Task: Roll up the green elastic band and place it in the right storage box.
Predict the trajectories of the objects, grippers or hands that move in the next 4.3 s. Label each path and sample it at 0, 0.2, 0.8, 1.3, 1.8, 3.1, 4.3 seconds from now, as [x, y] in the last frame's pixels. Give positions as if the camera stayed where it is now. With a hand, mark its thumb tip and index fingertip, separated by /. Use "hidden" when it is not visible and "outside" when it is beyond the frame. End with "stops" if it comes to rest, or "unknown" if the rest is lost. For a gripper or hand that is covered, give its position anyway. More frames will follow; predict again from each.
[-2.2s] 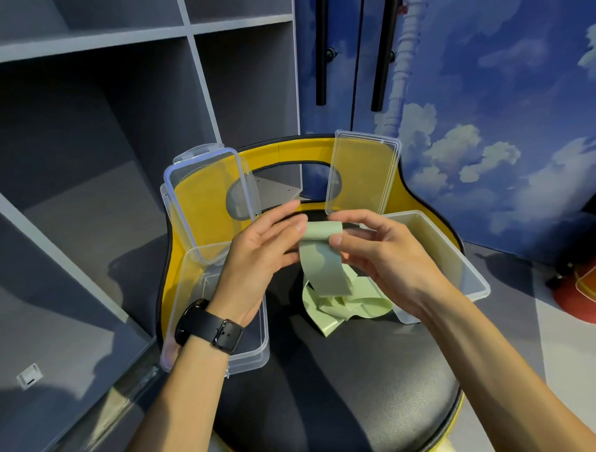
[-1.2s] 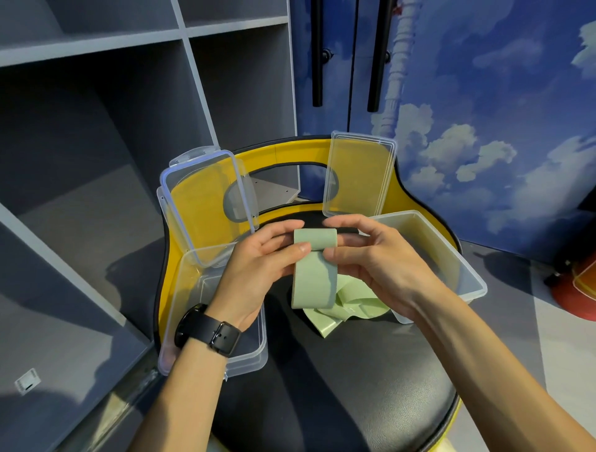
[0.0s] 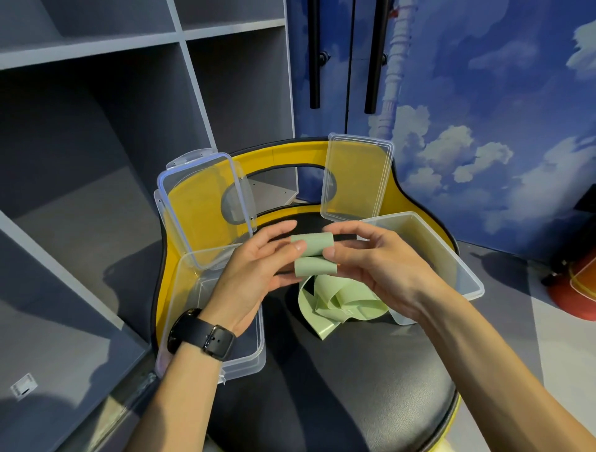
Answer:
green elastic band: [314, 253] [312, 252] [322, 258] [387, 260] [419, 266] hidden [411, 297]
left hand: [302, 245]/[302, 223] [303, 256]/[305, 235] [311, 262]/[311, 239] [375, 276]/[373, 253] [397, 275]/[397, 243] [361, 268]/[372, 244] [349, 262]/[363, 242]
right hand: [324, 254]/[321, 235] [323, 259]/[320, 234] [327, 267]/[329, 250] [374, 272]/[370, 257] [418, 276]/[405, 259] [415, 309]/[400, 303] [407, 298]/[401, 291]

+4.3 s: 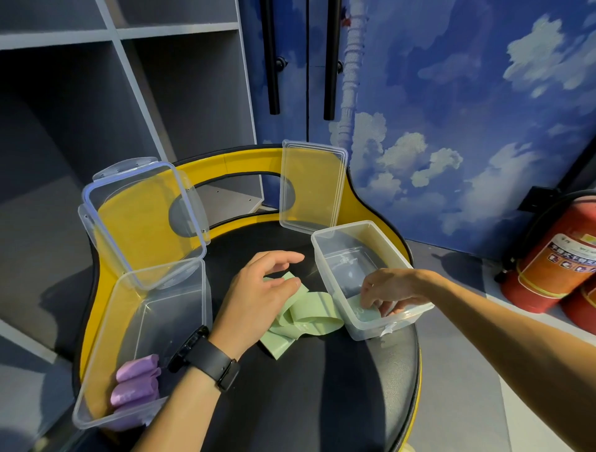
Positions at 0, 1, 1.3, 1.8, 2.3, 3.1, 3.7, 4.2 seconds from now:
green elastic band: [298, 306] [298, 306] [278, 312] [278, 300] [240, 248] [188, 159] [202, 146] [192, 163]
left hand: [296, 277]/[307, 256] [241, 280]/[246, 265] [214, 281]/[218, 263] [238, 290]/[235, 266] [257, 259]/[241, 233] [198, 118]/[211, 115] [166, 71]/[203, 24] outside/[180, 70]
right hand: [363, 308]/[357, 302] [272, 252]/[275, 255] [265, 300]/[262, 284] [271, 267]/[258, 270] [251, 205]/[235, 206] [237, 150]/[217, 168] [229, 190]/[235, 199] [227, 209]/[231, 210]

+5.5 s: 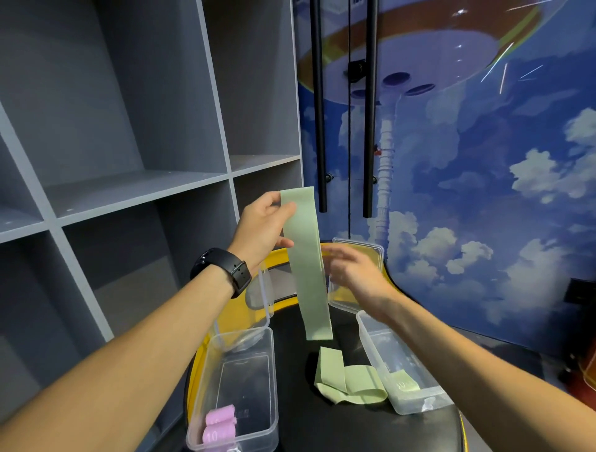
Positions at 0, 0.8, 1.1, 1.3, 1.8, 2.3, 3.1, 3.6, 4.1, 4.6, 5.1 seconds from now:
green elastic band: [306, 263] [308, 305] [312, 356] [310, 367] [306, 368] [311, 363] [312, 363] [311, 360] [317, 356] [310, 360] [312, 350]
left hand: [291, 203]/[296, 195] [294, 251]/[302, 245] [300, 294]/[306, 288] [303, 319]/[310, 313] [302, 328]/[309, 322] [303, 329]/[313, 317] [304, 328]/[309, 319] [306, 328]/[306, 311] [305, 334]/[310, 315] [304, 339]/[307, 328] [305, 329]/[306, 313]
right hand: [324, 266]/[314, 251] [312, 250]/[309, 249] [315, 295]/[314, 293] [317, 322]/[316, 319] [317, 330]/[315, 325] [319, 328]/[318, 322] [316, 327]/[316, 322] [315, 332]/[316, 319] [318, 332]/[317, 320] [317, 330]/[315, 329] [317, 334]/[318, 316]

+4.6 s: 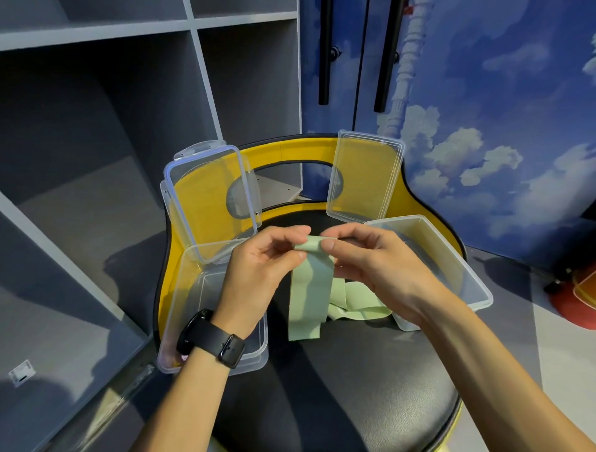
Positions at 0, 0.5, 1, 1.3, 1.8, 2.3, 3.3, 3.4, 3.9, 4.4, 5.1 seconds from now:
green elastic band: [311, 281] [314, 268] [323, 265] [326, 266] [319, 268] [313, 275] [318, 271] [316, 269] [320, 258] [326, 258] [391, 266]
left hand: [302, 255]/[308, 242] [304, 242]/[306, 220] [306, 246]/[306, 219] [302, 242]/[302, 224] [307, 244]/[302, 222] [301, 264]/[303, 242] [305, 262]/[308, 247] [303, 251]/[303, 234] [311, 266]/[310, 242] [312, 271]/[311, 243] [363, 286]/[366, 260]
right hand: [322, 244]/[318, 242] [322, 249]/[323, 225] [333, 240]/[328, 226] [330, 238]/[331, 217] [327, 247]/[320, 227] [323, 249]/[310, 248] [321, 262]/[312, 264] [323, 267]/[310, 257] [328, 261]/[320, 249] [325, 276]/[320, 249] [366, 276]/[356, 260]

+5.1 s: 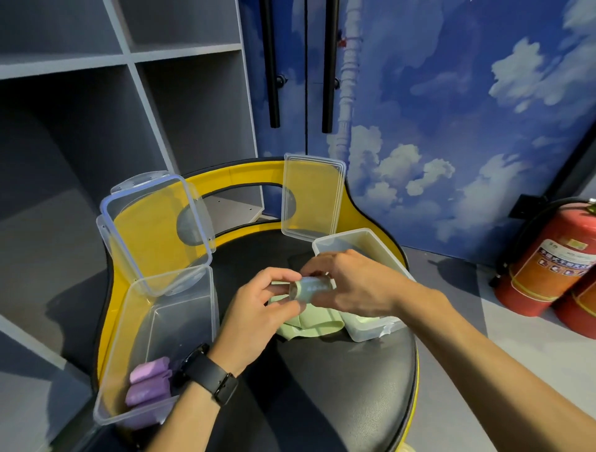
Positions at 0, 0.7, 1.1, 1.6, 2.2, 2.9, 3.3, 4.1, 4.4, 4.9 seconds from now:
green elastic band: [310, 288] [351, 285] [347, 289] [347, 289] [345, 286] [338, 278] stops
green elastic band: [312, 323] [312, 323] [312, 323] [312, 323] [312, 323] [312, 323] [312, 323] [278, 315] [286, 313] [268, 250]
left hand: [303, 305]/[304, 280] [281, 298]/[280, 267] [281, 296]/[283, 267] [274, 293]/[277, 267] [266, 285]/[270, 263] [264, 284]/[269, 263] [265, 286]/[272, 272] [257, 297]/[262, 289] [266, 309]/[265, 290] [258, 278]/[246, 255]
right hand: [305, 295]/[297, 280] [354, 296]/[344, 285] [351, 299]/[337, 288] [342, 284]/[330, 277] [336, 273]/[327, 266] [335, 266]/[327, 264] [329, 252]/[324, 251] [279, 318]/[277, 306] [283, 275]/[275, 280] [262, 218]/[255, 217]

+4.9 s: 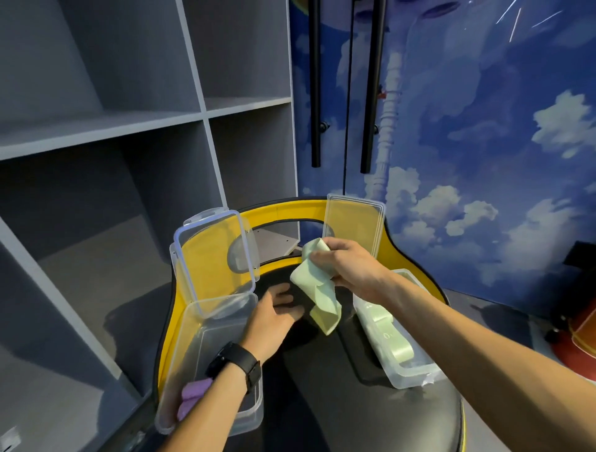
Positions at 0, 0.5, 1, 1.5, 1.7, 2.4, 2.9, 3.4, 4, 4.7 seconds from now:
green elastic band: [318, 284] [310, 273] [302, 290] [305, 280] [316, 291] [325, 251] [281, 275] [305, 250] [306, 243] [310, 325]
left hand: [303, 309]/[293, 287] [307, 229]/[308, 231] [290, 196]/[295, 200] [289, 192]/[279, 200] [295, 200]/[297, 198] [296, 188]/[304, 183] [258, 194]/[268, 191] [278, 303]/[270, 270] [295, 310]/[293, 292] [293, 249]/[296, 232]
right hand: [312, 254]/[305, 253] [299, 229]/[300, 225] [327, 187]/[305, 211] [317, 189]/[304, 206] [317, 192]/[306, 209] [335, 288]/[323, 324] [321, 276]/[319, 268] [324, 168]/[322, 159] [321, 150]/[314, 141] [310, 242]/[306, 238]

